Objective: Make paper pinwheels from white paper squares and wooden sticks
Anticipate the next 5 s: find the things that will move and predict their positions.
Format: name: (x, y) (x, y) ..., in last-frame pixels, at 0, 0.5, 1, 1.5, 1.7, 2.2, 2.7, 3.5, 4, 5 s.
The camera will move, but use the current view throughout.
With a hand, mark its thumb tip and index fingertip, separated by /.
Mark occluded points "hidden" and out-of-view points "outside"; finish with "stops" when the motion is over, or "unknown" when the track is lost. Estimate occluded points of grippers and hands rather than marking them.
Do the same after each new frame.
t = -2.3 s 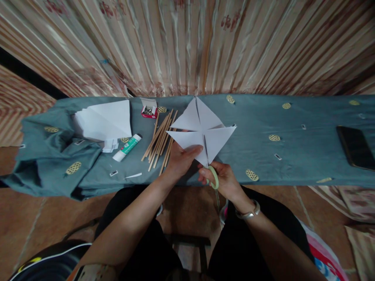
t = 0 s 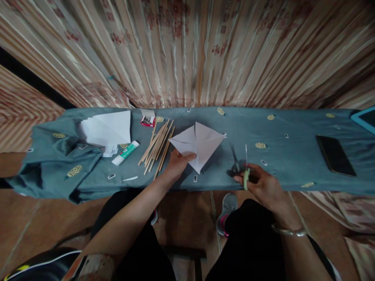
white paper square with diagonal cuts: (196, 144) (206, 151) (204, 145) (202, 142) (203, 142) (203, 139) (202, 142) (202, 145) (201, 141) (197, 136)
green-handled scissors: (246, 169) (249, 155) stops
left hand: (198, 155)/(193, 148) (196, 158)/(185, 137) (205, 167)/(206, 152) (206, 170)/(204, 153) (206, 170)/(204, 153) (199, 161)/(204, 154) (199, 163)/(204, 154) (199, 163)/(205, 154) (199, 164)/(204, 154) (186, 164)/(186, 151)
right hand: (235, 176)/(240, 166) (253, 159)/(254, 155) (209, 150)/(214, 142) (216, 151)/(219, 142) (223, 152)/(225, 143) (213, 162)/(204, 156) (208, 162)/(201, 156) (208, 181)/(199, 175) (207, 162)/(207, 148) (206, 161)/(206, 149)

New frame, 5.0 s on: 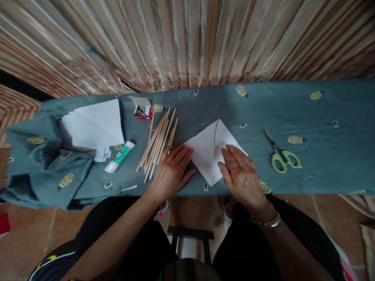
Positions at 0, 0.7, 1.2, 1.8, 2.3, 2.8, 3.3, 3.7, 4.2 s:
green and white glue stick: (122, 155) (122, 155) (122, 155) (122, 155) (122, 155) (122, 155) (122, 155) (122, 162) (143, 148)
white glue stick cap: (111, 167) (111, 167) (111, 167) (111, 167) (111, 167) (111, 167) (111, 167) (112, 171) (121, 148)
left hand: (194, 169)/(194, 152) (213, 177)/(217, 162) (213, 177)/(217, 163) (213, 178)/(217, 163) (216, 189)/(218, 172) (211, 191)/(212, 184) (205, 187)/(210, 181) (205, 184)/(209, 182) (203, 181)/(206, 175)
right hand: (219, 165)/(220, 149) (218, 153)/(211, 143) (219, 136)/(212, 128) (222, 129)/(216, 119) (215, 155)/(214, 141) (186, 166)/(183, 159) (151, 163)/(152, 166) (119, 161)/(120, 161) (135, 158)/(141, 147)

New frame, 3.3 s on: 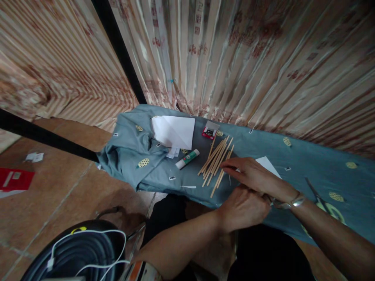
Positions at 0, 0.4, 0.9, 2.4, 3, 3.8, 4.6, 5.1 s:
green and white glue stick: (189, 158) (187, 161) (226, 156) (295, 178) (289, 177) (282, 178) (280, 177) (278, 177)
white glue stick cap: (180, 165) (180, 165) (216, 151) (239, 156) stops
left hand: (265, 204)/(265, 201) (264, 201)/(264, 202) (260, 199)/(259, 195) (237, 159)/(243, 150) (257, 178)/(263, 175) (263, 198)/(267, 187) stops
right hand: (223, 169)/(218, 171) (190, 159)/(188, 159) (228, 161)/(226, 155) (295, 176)/(285, 175) (285, 175)/(282, 180) (273, 177)/(273, 178) (270, 177)/(271, 176) (268, 177)/(270, 177)

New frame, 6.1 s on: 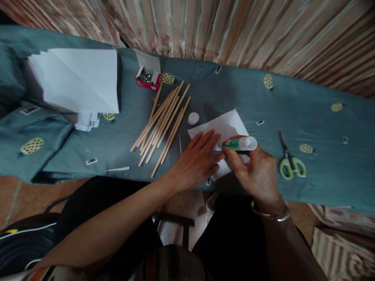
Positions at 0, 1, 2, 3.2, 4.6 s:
green and white glue stick: (239, 144) (242, 147) (252, 134) (268, 136) (240, 152)
white glue stick cap: (193, 118) (193, 118) (197, 119) (213, 133) (226, 180)
left hand: (218, 168)/(224, 156) (218, 168)/(226, 156) (192, 124)/(202, 116) (218, 142)/(213, 131) (226, 186)/(228, 179)
right hand: (225, 148)/(228, 143) (229, 152)/(231, 145) (249, 132)/(243, 131) (272, 137)/(266, 133) (231, 155)/(230, 141)

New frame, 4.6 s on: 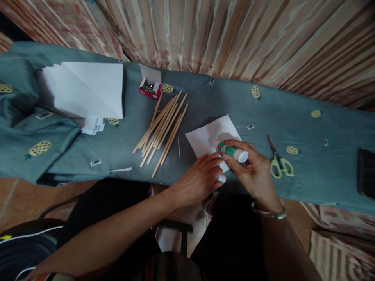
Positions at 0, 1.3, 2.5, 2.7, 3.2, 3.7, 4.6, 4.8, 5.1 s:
green and white glue stick: (232, 152) (238, 148) (227, 147) (222, 147) (154, 100) (137, 116) stops
white glue stick cap: (221, 179) (212, 150) (210, 147) (205, 147) (134, 113) (126, 128) stops
left hand: (222, 185)/(223, 179) (218, 157)/(214, 146) (210, 153)/(213, 143) (208, 153)/(211, 142) (151, 114)/(145, 106) (142, 128)/(134, 116) (206, 162)/(209, 160) (208, 157)/(210, 158) (206, 153)/(207, 155)
right hand: (224, 155)/(223, 143) (245, 143)/(239, 147) (231, 145)/(227, 144) (226, 145)/(223, 143) (229, 152)/(223, 144) (234, 168)/(228, 158) (224, 173)/(223, 159) (225, 166)/(225, 155) (227, 163)/(223, 153)

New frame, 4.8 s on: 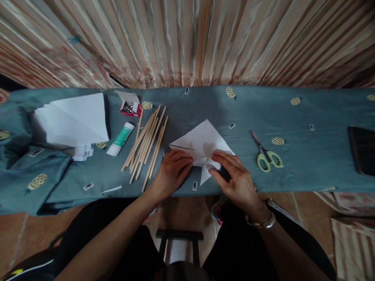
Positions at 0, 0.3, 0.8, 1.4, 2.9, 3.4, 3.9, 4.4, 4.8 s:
white paper square with diagonal cuts: (203, 151) (204, 150) (203, 149) (203, 150) (203, 148) (198, 150) stops
left hand: (193, 164)/(195, 164) (191, 160)/(192, 162) (191, 159)/(191, 162) (191, 159)/(190, 162) (197, 165)/(199, 161) (183, 160)/(191, 157) (195, 180)/(196, 174) (191, 177)/(192, 177) (191, 180)/(192, 181)
right hand: (211, 170)/(209, 159) (212, 167)/(206, 157) (213, 169)/(203, 151) (211, 168)/(200, 153) (209, 160)/(199, 153) (222, 153)/(218, 140) (217, 165)/(208, 155) (214, 169)/(207, 161) (205, 172)/(202, 166)

